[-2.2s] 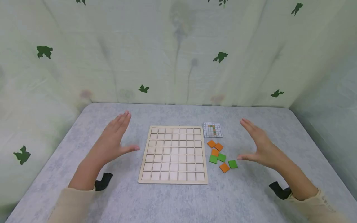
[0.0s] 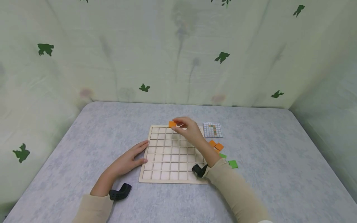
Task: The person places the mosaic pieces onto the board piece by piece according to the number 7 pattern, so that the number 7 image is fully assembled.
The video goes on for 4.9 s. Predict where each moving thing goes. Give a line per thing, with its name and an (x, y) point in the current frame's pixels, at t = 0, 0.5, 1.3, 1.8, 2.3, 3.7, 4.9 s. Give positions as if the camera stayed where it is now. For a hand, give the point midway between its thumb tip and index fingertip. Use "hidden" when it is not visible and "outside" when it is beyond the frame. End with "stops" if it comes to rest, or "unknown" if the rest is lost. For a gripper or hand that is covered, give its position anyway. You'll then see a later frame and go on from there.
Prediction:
orange square mosaic tile: (172, 125) (170, 134) stops
green square mosaic tile: (223, 156) (223, 156) (223, 156) (223, 156) (223, 156) (199, 130) (176, 136)
right hand: (167, 125) (164, 133) (166, 129) (194, 128) (212, 148) (194, 132) (171, 135)

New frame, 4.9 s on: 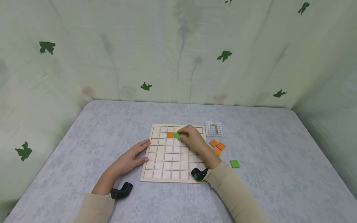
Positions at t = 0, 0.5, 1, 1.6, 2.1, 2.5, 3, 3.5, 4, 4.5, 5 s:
orange square mosaic tile: (217, 151) (217, 151) (217, 151) (217, 151) (217, 152) (214, 147) (187, 130) (187, 135) stops
right hand: (172, 135) (179, 128) (203, 136) (212, 151) (211, 153) (207, 148) (182, 129) (180, 133) (179, 135) (189, 133) (205, 151)

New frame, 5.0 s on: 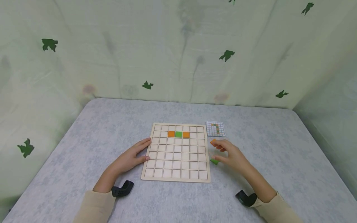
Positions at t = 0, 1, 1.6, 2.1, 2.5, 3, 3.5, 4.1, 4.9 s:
green square mosaic tile: (215, 160) (208, 147) (186, 134) (186, 141) stops
orange square mosaic tile: (222, 145) (222, 145) (222, 145) (222, 145) (222, 145) (222, 146) (222, 146) (218, 143) (186, 143)
right hand: (206, 150) (201, 148) (181, 135) (180, 141) (181, 138) (206, 138) (214, 144) (211, 143) (181, 144)

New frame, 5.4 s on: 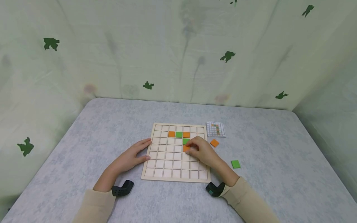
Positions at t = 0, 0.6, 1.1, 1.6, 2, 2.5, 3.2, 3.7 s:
green square mosaic tile: (236, 164) (236, 164) (236, 164) (236, 164) (235, 164) (216, 151) (188, 155) (186, 156)
right hand: (180, 149) (184, 143) (212, 148) (225, 163) (228, 164) (209, 152) (181, 155) (179, 156)

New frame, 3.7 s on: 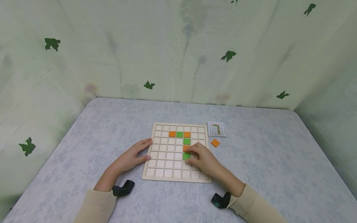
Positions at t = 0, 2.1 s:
orange square mosaic tile: (215, 143) (195, 155)
right hand: (180, 156) (190, 154)

